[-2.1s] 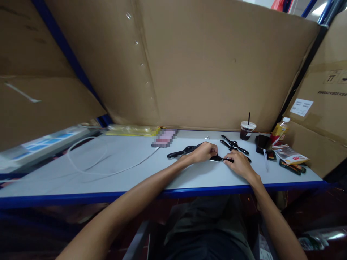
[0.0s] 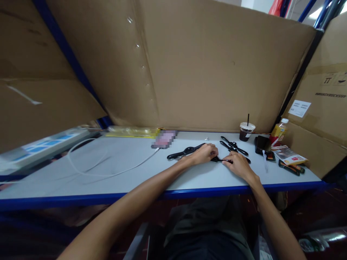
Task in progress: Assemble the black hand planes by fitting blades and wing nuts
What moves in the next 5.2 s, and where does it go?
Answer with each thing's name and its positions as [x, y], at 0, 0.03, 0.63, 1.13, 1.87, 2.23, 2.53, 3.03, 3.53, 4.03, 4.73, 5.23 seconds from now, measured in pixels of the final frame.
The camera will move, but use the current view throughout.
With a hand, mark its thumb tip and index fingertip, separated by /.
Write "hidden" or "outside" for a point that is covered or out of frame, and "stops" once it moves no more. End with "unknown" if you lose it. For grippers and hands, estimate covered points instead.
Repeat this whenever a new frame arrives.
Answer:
left hand: [214, 155]/[217, 156] [214, 155]/[218, 155] [210, 152]/[214, 155] [210, 152]/[216, 156] [208, 151]/[214, 155] [209, 152]/[214, 156] [210, 152]/[218, 156] [215, 157]/[215, 156] stops
right hand: [224, 161]/[222, 161] [224, 161]/[222, 161] [224, 161]/[222, 161] [224, 161]/[222, 161] [225, 160]/[223, 160] [225, 160]/[223, 160] [225, 160]/[224, 160] [229, 159]/[226, 155] [228, 160]/[223, 154] stops

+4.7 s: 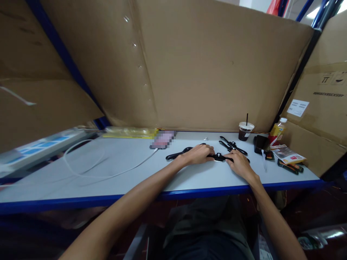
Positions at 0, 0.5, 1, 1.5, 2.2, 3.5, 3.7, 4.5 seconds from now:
black hand plane: [219, 157] [219, 157] [218, 158] [218, 158] [219, 159] [218, 158] [218, 159] [227, 151]
left hand: [213, 159]/[213, 158] [212, 159]/[213, 159] [209, 157]/[213, 160] [208, 158]/[213, 158] [218, 156]/[220, 154] [216, 154]/[219, 158] [214, 148]/[216, 149] [190, 152]/[190, 148]
right hand: [227, 159]/[222, 156] [227, 160]/[223, 155] [223, 162]/[222, 155] [226, 161]/[223, 156] [228, 160]/[224, 160] [226, 160]/[222, 160] [229, 161]/[224, 161] [236, 151]/[234, 152]

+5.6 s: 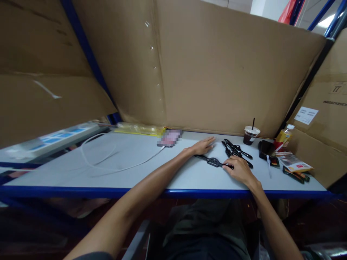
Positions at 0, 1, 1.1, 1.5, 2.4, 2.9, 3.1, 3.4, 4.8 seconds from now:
flat steel blade: hidden [186, 156] [187, 155] [190, 157] [206, 153] [215, 155] [215, 156] [214, 160] [213, 160]
left hand: [212, 147]/[215, 140] [182, 161]/[183, 153] [183, 160]/[183, 152] [185, 162]/[189, 154] [206, 151]/[209, 149] [213, 152]/[217, 153] [213, 154]/[217, 155] [213, 157]/[216, 157] [203, 139]/[205, 139]
right hand: [224, 165]/[223, 166] [225, 165]/[224, 164] [225, 164]/[224, 164] [226, 164]/[225, 164] [229, 162]/[226, 160] [227, 164]/[223, 162] [227, 163]/[223, 162] [227, 163]/[223, 163] [226, 161]/[224, 159]

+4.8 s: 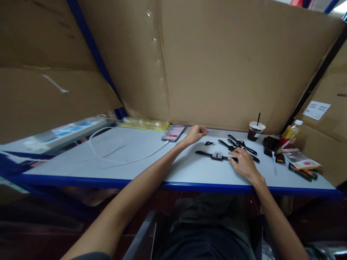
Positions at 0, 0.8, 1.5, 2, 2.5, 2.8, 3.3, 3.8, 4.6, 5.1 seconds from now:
small black blade cap: [209, 143] [215, 147] [217, 154] [217, 154] [217, 154] [217, 154] [217, 154] hidden hidden hidden
small silver wing nut: hidden hidden hidden [211, 143] [212, 146] [213, 148] [215, 153] [224, 153] [224, 152] hidden
left hand: [207, 135]/[208, 135] [214, 145]/[214, 146] [215, 143]/[216, 144] [212, 145]/[214, 143] [211, 145]/[213, 145] [214, 139]/[213, 142] [214, 150]/[210, 153] [226, 154]/[218, 156] [228, 151]/[226, 152] [216, 154]/[217, 156]

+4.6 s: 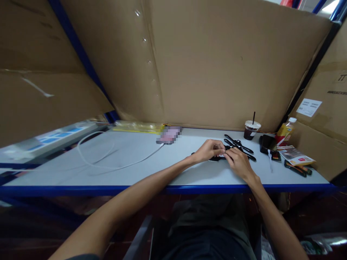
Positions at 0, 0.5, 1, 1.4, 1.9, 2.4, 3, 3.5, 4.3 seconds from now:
small silver wing nut: [221, 152] hidden hidden hidden hidden hidden hidden [212, 150] [212, 152]
left hand: [224, 151]/[223, 152] [213, 154]/[214, 156] [214, 154]/[214, 156] [212, 153]/[213, 155] [212, 153]/[213, 157] [213, 153]/[213, 157] [212, 153]/[216, 155] [210, 149]/[217, 153] [211, 148]/[215, 152]

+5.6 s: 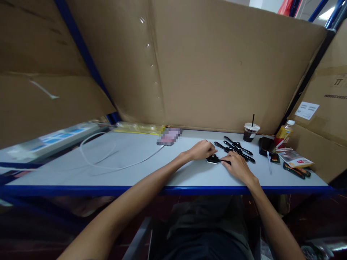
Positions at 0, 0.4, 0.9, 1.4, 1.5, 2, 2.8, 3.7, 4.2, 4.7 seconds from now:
left hand: [214, 151]/[209, 155] [213, 155]/[213, 155] [211, 151]/[212, 152] [213, 155]/[212, 157] [213, 155]/[210, 158] [215, 155]/[212, 156] [213, 154]/[213, 157] [213, 155]/[216, 159] [209, 154]/[221, 156] [208, 153]/[221, 155]

